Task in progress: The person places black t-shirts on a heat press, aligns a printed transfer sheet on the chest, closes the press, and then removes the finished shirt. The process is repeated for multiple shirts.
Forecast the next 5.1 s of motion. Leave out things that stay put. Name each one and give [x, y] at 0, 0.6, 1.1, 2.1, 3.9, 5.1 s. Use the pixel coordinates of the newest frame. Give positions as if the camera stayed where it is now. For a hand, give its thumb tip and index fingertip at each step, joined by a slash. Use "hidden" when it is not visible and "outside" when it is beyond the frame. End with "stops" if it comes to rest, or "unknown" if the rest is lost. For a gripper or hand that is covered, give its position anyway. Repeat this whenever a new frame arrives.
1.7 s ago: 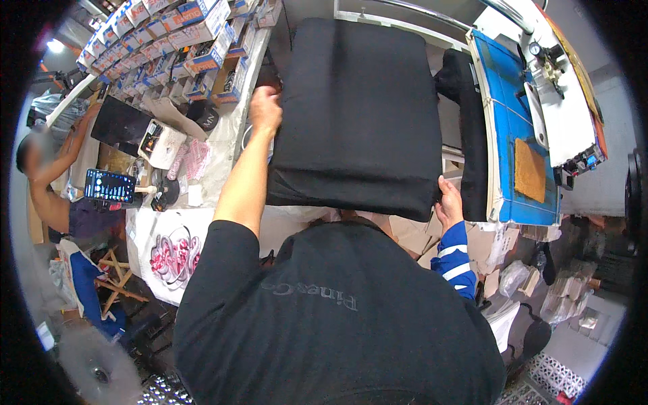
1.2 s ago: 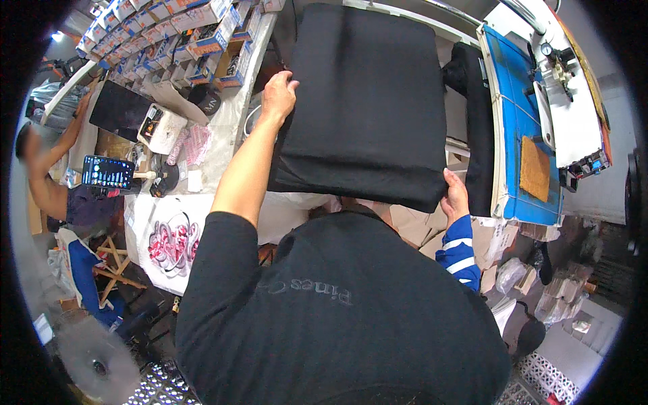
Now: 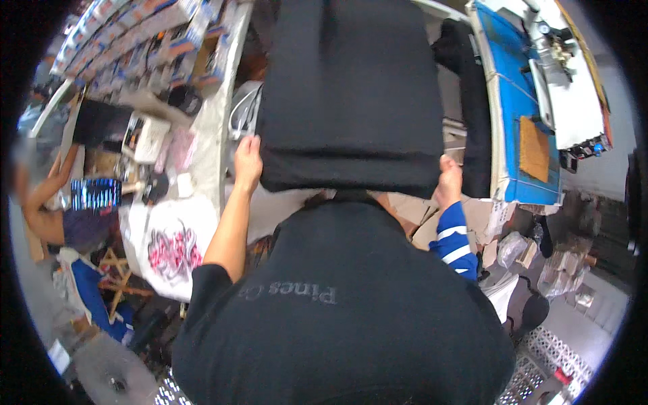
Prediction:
black t-shirt: [352, 89] [351, 74] [346, 74] [348, 74] [354, 83] [354, 83]
large printed transfer sheet: [170, 248] [170, 248] [170, 248] [170, 248] [181, 246] [184, 237]
left hand: [256, 138]/[262, 142] [264, 18]/[276, 28] [260, 11]/[258, 16] [261, 11]/[263, 16] [210, 213]/[197, 213] [175, 268]/[177, 264]
right hand: [443, 155]/[437, 155] [427, 29]/[418, 31] [431, 27]/[429, 36] [432, 26]/[428, 34] [409, 189]/[406, 190] [329, 196]/[330, 190]

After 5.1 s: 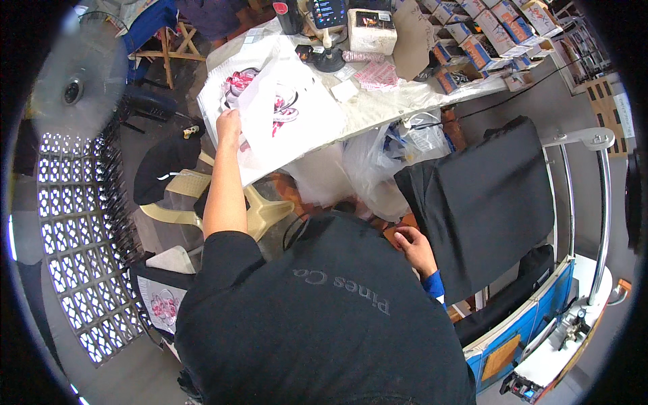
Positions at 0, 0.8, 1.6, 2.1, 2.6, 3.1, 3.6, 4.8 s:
large printed transfer sheet: [271, 106] [324, 62] [519, 223] [523, 217] [523, 216] [516, 211] [514, 210] [506, 218]
left hand: [237, 109]/[240, 109] [312, 150]/[319, 132] [461, 194]/[479, 186] [465, 189]/[481, 181] [518, 193]/[525, 190] [527, 184]/[533, 181] [528, 184]/[534, 182] [448, 179]/[458, 171]
right hand: [396, 235]/[396, 231] [416, 193]/[408, 177] [486, 261]/[498, 264] [472, 261]/[488, 262] [471, 261]/[488, 262] [470, 262]/[487, 261] [470, 263]/[487, 262] [471, 272]/[480, 273]

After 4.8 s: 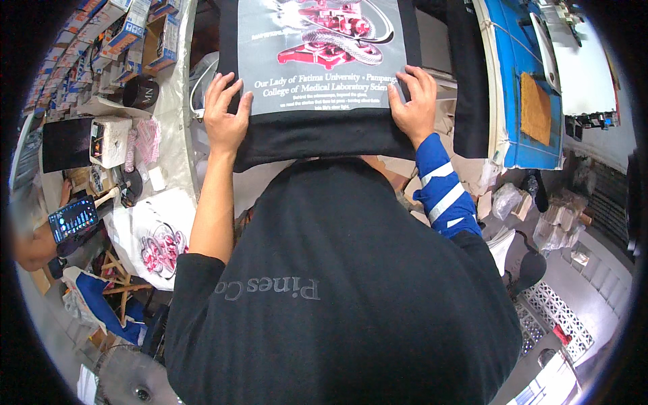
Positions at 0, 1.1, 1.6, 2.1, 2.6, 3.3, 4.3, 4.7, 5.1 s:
black t-shirt: [322, 46] [317, 37] [328, 42] [321, 44] [312, 42] [306, 37] stops
blue and white heat press head: [537, 56] [537, 56] [537, 56] [537, 56] [537, 56] [537, 56] [476, 5] outside outside
left hand: [248, 95]/[241, 82] [206, 93]/[209, 88] [202, 105]/[205, 95] [209, 20]/[236, 23] [195, 6]/[200, 4] [203, 76]/[205, 74] [256, 193]/[254, 198] [263, 186]/[264, 183] [268, 208]/[273, 208]
right hand: [391, 88]/[399, 75] [434, 80]/[429, 75] [437, 90]/[434, 87] [415, 10]/[398, 15] outside [477, 39]/[477, 34] [493, 81]/[538, 77] [366, 50]/outside [288, 51]/outside

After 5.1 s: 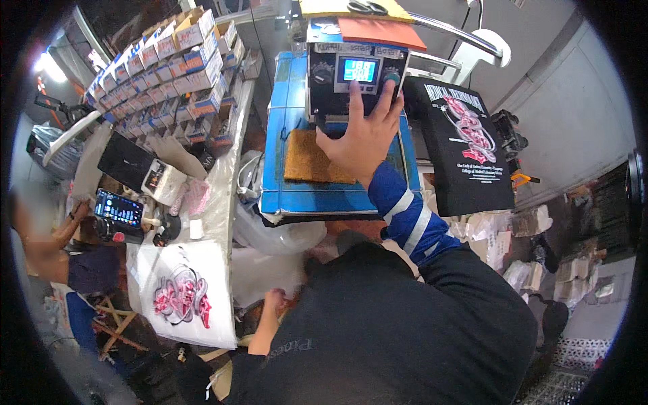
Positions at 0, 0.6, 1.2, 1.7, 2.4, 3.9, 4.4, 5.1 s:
blue and white heat press head: [344, 101] [329, 108] stops
black t-shirt: [468, 142] [462, 148] [526, 165] hidden outside outside outside hidden
large translucent transfer sheet: hidden hidden outside outside outside outside outside [317, 259]
left hand: [285, 287]/[289, 288] [417, 208]/[412, 212] [455, 208]/[461, 199] unknown
right hand: [321, 129]/[351, 82] [509, 190]/[516, 192] [554, 118]/[542, 107] unknown

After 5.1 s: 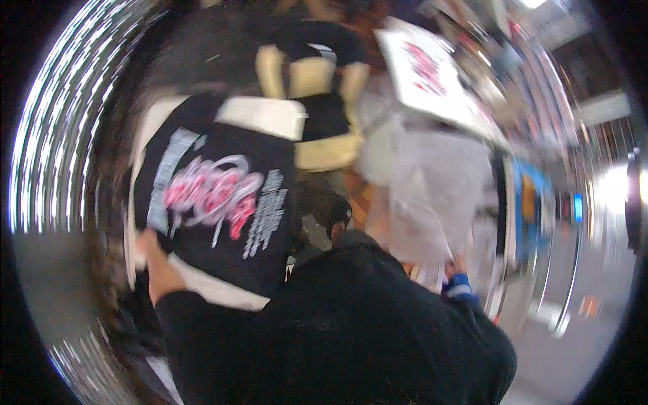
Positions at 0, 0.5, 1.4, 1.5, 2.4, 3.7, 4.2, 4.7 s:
black t-shirt: [218, 197] [214, 195] [439, 199] [441, 202] [493, 319] [510, 308] [523, 315] [523, 315]
large translucent transfer sheet: [433, 194] [403, 198] [457, 158] [457, 158] hidden hidden hidden hidden
small transfer film piece: hidden hidden hidden hidden hidden [520, 307] [521, 306] [518, 338]
left hand: [150, 225]/[147, 236] [161, 178]/[142, 187] [405, 204]/[420, 200] [408, 204]/[421, 200] [508, 275]/[512, 276] [526, 285]/[529, 283] [550, 278]/[550, 276] [554, 199]/[552, 187]
right hand: [445, 259]/[450, 251] [427, 236]/[427, 235] [423, 233]/[420, 226] [429, 237]/[427, 228] [473, 382]/[476, 380] [518, 310]/[520, 308] [519, 306]/[520, 302] [520, 344]/[520, 345]

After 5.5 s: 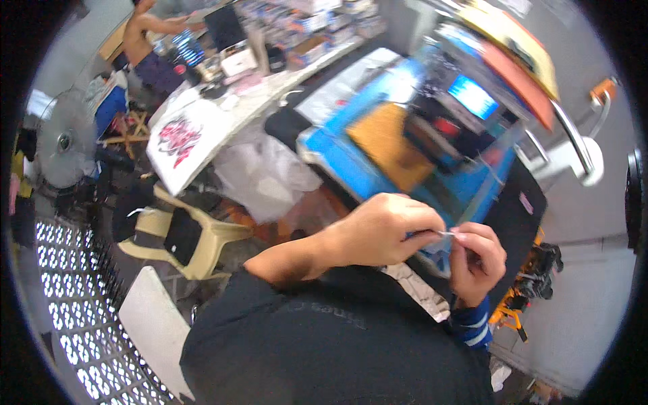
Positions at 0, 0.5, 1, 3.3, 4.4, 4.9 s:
black t-shirt: [324, 106] [324, 106] [324, 106] [166, 334] [155, 320] [155, 320]
large printed transfer sheet: [344, 89] [344, 89] [344, 89] [157, 338] [153, 329] [153, 329]
blue and white heat press head: [440, 127] [499, 164] [514, 196] hidden [456, 169] [456, 169]
black t-shirt: [183, 235] [183, 235] [183, 235] [183, 235] [185, 232] [196, 198]
left hand: [430, 240]/[437, 219] [283, 154]/[285, 156] [275, 195]/[278, 201] [222, 374]/[225, 371] [180, 245]/[178, 248] [181, 209]/[182, 202]
right hand: [455, 235]/[461, 229] [538, 203]/[565, 229] [551, 242]/[566, 253] [181, 272]/[183, 264] [265, 241]/[273, 235] [209, 197]/[206, 189]

